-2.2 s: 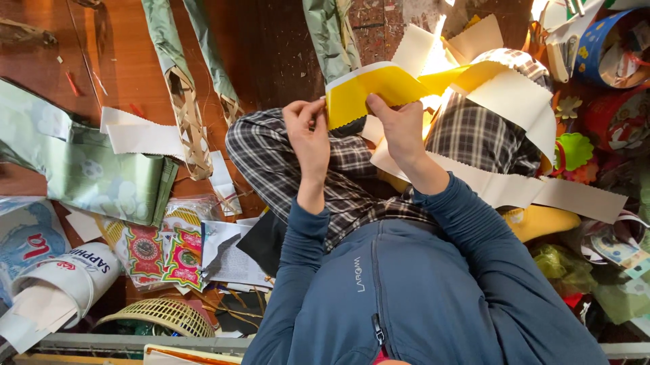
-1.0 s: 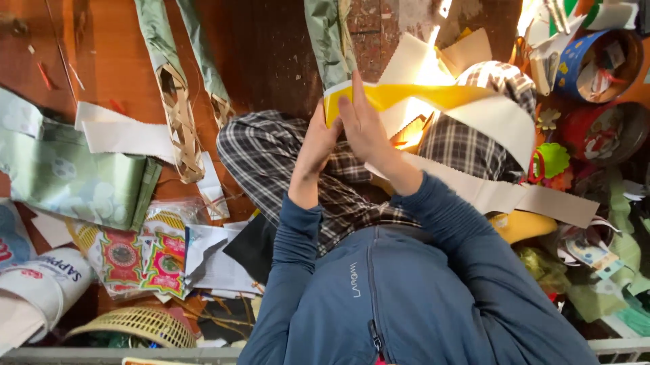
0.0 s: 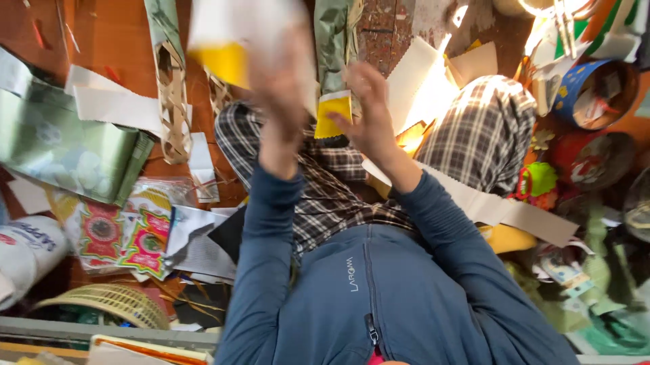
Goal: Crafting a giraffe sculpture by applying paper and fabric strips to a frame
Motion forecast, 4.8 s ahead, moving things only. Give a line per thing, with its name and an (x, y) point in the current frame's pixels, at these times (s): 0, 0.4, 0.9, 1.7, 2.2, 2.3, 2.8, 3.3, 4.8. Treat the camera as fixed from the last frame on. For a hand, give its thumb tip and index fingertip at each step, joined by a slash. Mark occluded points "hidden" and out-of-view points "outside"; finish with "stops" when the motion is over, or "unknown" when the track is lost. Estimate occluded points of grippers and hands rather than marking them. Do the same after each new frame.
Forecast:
paper-covered bamboo giraffe frame: (333, 46) (333, 19) (331, 27) (334, 30) (326, 29) (329, 21) (332, 20) (338, 12) outside
yellow paper strip with white back: (249, 51) (395, 79) (390, 67) (327, 97) (372, 75) (401, 58) (371, 71) (313, 86) (335, 74)
left hand: (286, 50)/(259, 32) (368, 92)/(340, 61) (360, 106)/(338, 88) (315, 106)/(255, 88) (384, 89)/(388, 48) (348, 85)/(319, 46) (350, 100)/(312, 61) (290, 63)/(249, 40) (350, 80)/(302, 36)
right hand: (330, 114)/(351, 66) (365, 93)/(375, 79) (370, 99)/(365, 108) (330, 79)/(324, 72) (344, 96)/(345, 102) (356, 84)/(353, 102) (340, 92)/(341, 79) (330, 53)/(327, 51) (366, 28)/(373, 46)

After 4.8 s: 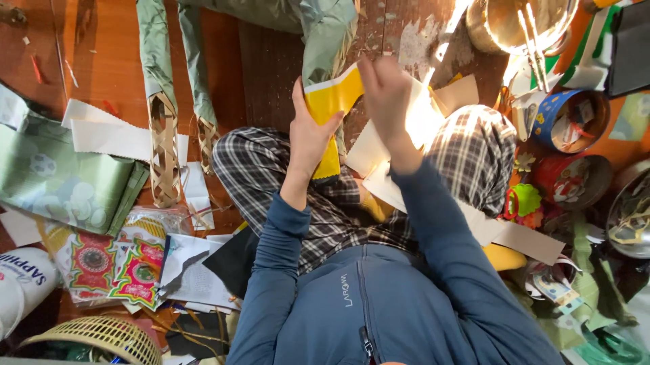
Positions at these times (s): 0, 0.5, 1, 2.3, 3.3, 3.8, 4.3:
paper-covered bamboo giraffe frame: (274, 12) (268, 6) outside stops
yellow paper strip with white back: (330, 106) (331, 123) (342, 138) (347, 128) (356, 128) (354, 130) (356, 118)
thin glue stick: (536, 46) (536, 46) (536, 46) (490, 32) (381, 111) (544, 24) (551, 51)
left hand: (344, 111)/(300, 74) (352, 123)/(309, 76) (324, 72)/(294, 39) (318, 64)/(320, 35) (340, 95)/(321, 41) (334, 90)/(325, 38) (307, 77)/(333, 30)
right hand: (357, 66)/(364, 81) (341, 55)/(320, 60) (377, 67)/(369, 56) (483, 80)/(471, 71) (416, 133)/(400, 119) (551, 62)/(544, 48) (361, 78)/(377, 68)

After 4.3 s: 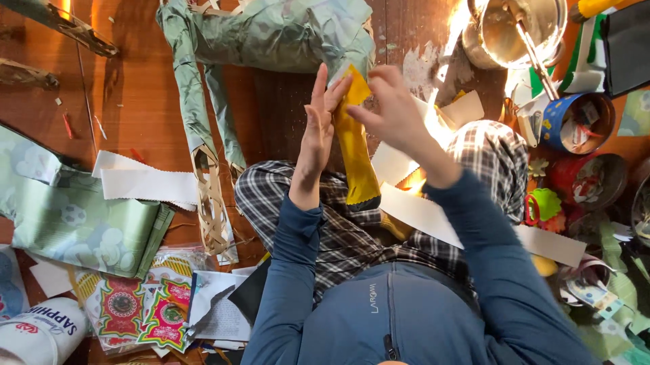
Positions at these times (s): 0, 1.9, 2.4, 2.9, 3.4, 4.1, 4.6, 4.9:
paper-covered bamboo giraffe frame: (269, 39) (269, 39) outside outside stops
yellow paper strip with white back: (355, 142) (440, 47) stops
yellow paper strip with white back: (437, 221) (437, 221) (437, 221) (437, 221) (431, 227) (443, 229) (451, 225) (458, 220)
black paper sheet: (628, 51) (628, 51) (628, 51) (628, 51) (628, 51) outside outside outside
left hand: (308, 109)/(327, 68) (208, 224)/(188, 219) (176, 110)/(164, 88) (310, 176)/(289, 157) (356, 167)/(355, 162) stops
right hand: (356, 105)/(370, 96) (342, 152)/(337, 143) (353, 94)/(347, 74) (516, 114)/(513, 104) (607, 75)/(610, 82) (611, 93)/(620, 97) outside outside

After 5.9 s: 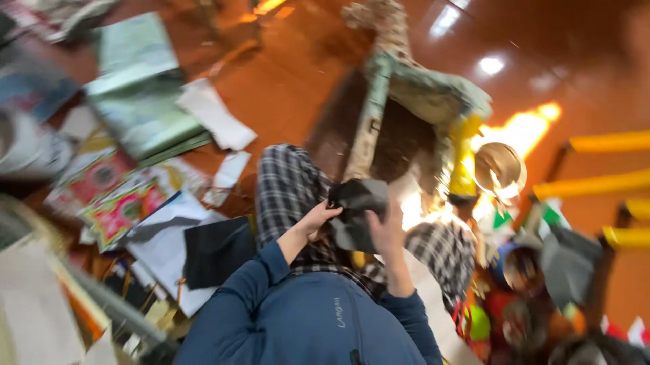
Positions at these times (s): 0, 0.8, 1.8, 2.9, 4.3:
paper-covered bamboo giraffe frame: (421, 93) (421, 93) (421, 93) (371, 151) (372, 158)
black paper sheet: (357, 213) (357, 196) (361, 177) (370, 190) (374, 192)
left hand: (346, 207)/(344, 199) (332, 186)/(342, 188) (363, 195)/(344, 174) (376, 179)/(363, 159) (383, 179)/(369, 167)
right hand: (366, 212)/(386, 195) (375, 212)/(380, 211) (374, 172)/(376, 180) (375, 180)/(378, 181) (382, 189)/(382, 192)

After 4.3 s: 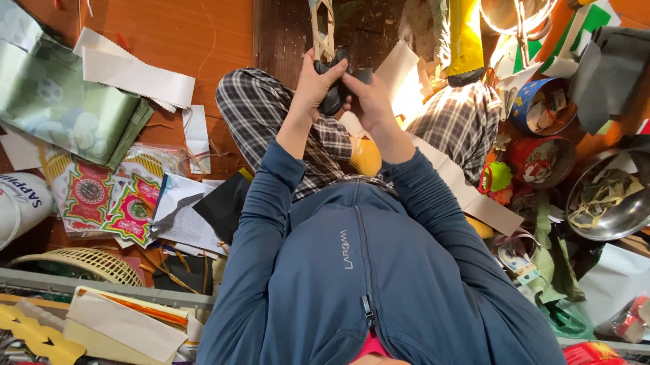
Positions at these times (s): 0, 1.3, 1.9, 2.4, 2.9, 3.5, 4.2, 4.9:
paper-covered bamboo giraffe frame: (323, 28) (434, 12) outside outside outside outside outside outside
yellow paper strip with white back: (455, 185) (463, 195) (538, 47) (469, 96) (477, 135) (433, 127) (423, 87) (437, 77)
black paper sheet: (337, 86) (331, 100) (328, 90) (335, 88) (327, 91) (350, 79) (339, 88) (339, 88)
left hand: (342, 63)/(322, 47) (342, 56)/(331, 55) (339, 45)/(312, 43) (345, 46)/(329, 39) (338, 48)/(329, 41) (313, 23)/(321, 25) (311, 59)/(313, 58) (326, 60)/(318, 56)
right hand: (346, 77)/(348, 81) (386, 136)/(394, 137) (542, 3)/(541, 14) outside (527, 19)/outside (340, 83)/(324, 66) (366, 81)/(353, 101) (371, 60)/(373, 50)

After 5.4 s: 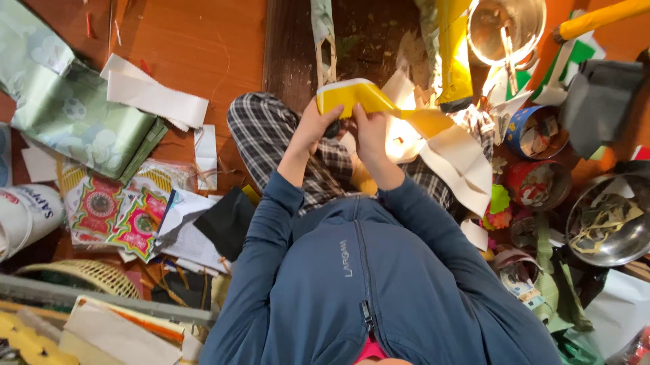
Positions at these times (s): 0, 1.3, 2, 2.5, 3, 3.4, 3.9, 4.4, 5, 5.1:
paper-covered bamboo giraffe frame: (323, 35) outside outside outside (305, 11) outside outside outside outside outside
yellow paper strip with white back: (406, 115) (302, 83) (307, 93) (310, 90) outside (344, 64) (366, 81) (388, 79) (304, 65) (288, 54)
left hand: (345, 104)/(333, 97) (278, 90)/(250, 72) (309, 117)/(315, 115) (313, 115)/(307, 97) (329, 37)/(332, 30) (339, 75)/(304, 57) (353, 90)/(330, 72) (350, 90)/(327, 68) (306, 65)/(256, 41) (280, 41)/(240, 14)
right hand: (356, 105)/(360, 99) (316, 69)/(320, 72) (322, 73)/(317, 72) (326, 69)/(320, 68) (323, 93)/(328, 84) (348, 63)/(352, 61) (348, 79)/(348, 87) (316, 75)/(320, 73) (326, 59)/(335, 44) (325, 64)/(343, 33)

